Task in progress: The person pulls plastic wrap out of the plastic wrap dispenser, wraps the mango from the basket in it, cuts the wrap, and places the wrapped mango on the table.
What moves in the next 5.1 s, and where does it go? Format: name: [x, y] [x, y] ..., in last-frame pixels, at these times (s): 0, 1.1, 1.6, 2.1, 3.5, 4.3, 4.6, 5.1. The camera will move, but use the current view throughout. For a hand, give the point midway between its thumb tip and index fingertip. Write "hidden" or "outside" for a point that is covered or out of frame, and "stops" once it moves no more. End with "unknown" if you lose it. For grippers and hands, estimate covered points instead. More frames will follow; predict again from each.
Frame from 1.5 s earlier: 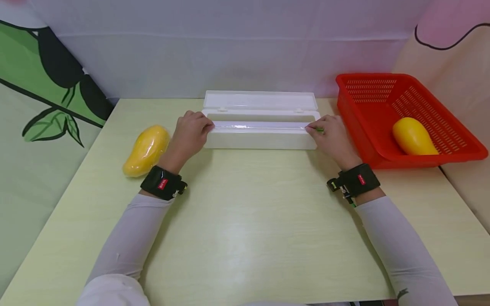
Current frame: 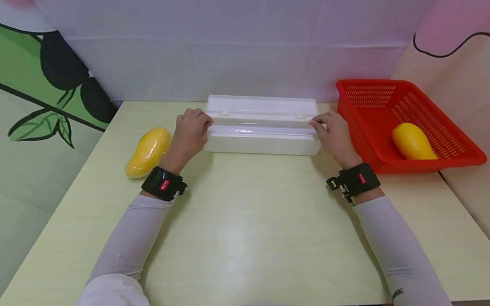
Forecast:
clear plastic wrap sheet: [262, 126] [261, 123] [261, 120] [263, 116] [265, 112] [266, 109] stops
left hand: [204, 123] [202, 115] [200, 108] [197, 102] [193, 93] [193, 88] [191, 86] [188, 83]
right hand: [303, 123] [307, 115] [308, 109] [313, 103] [322, 93] [328, 92] [330, 90] [332, 87]

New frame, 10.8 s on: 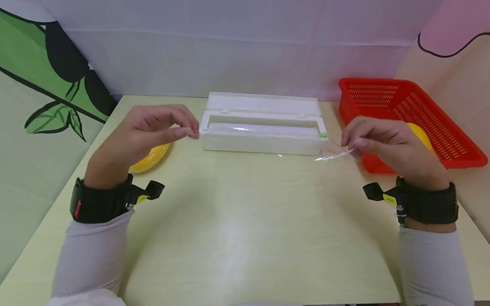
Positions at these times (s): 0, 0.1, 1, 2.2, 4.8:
clear plastic wrap sheet: [269, 142] [266, 151] [261, 179] stops
left hand: [184, 134] [185, 148] [202, 213] [209, 206] [205, 133]
right hand: [343, 149] [334, 168] [297, 214] [298, 210] unknown

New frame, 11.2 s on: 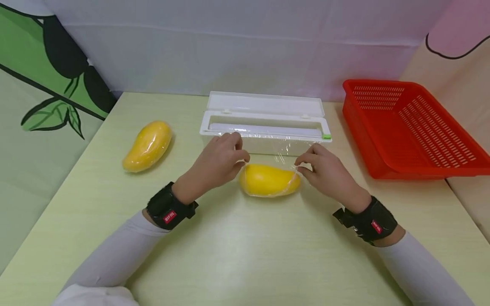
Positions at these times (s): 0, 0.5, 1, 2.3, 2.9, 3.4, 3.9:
yellow mango: [269, 180] [271, 175] [271, 170] [270, 159] [269, 152] stops
clear plastic wrap sheet: [269, 167] [270, 162] [267, 158] [265, 151] [264, 145] stops
left hand: [239, 162] [241, 161] [248, 170] [249, 156] [249, 150] [245, 152] [256, 160]
right hand: [290, 169] [288, 166] [286, 165] [279, 151] [271, 155] stops

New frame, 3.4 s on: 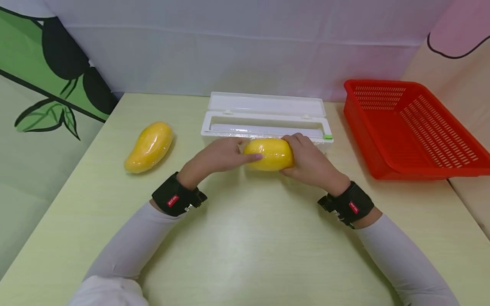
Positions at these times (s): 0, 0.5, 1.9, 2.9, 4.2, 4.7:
left hand: [248, 153] [258, 161] [254, 155] [253, 153] stops

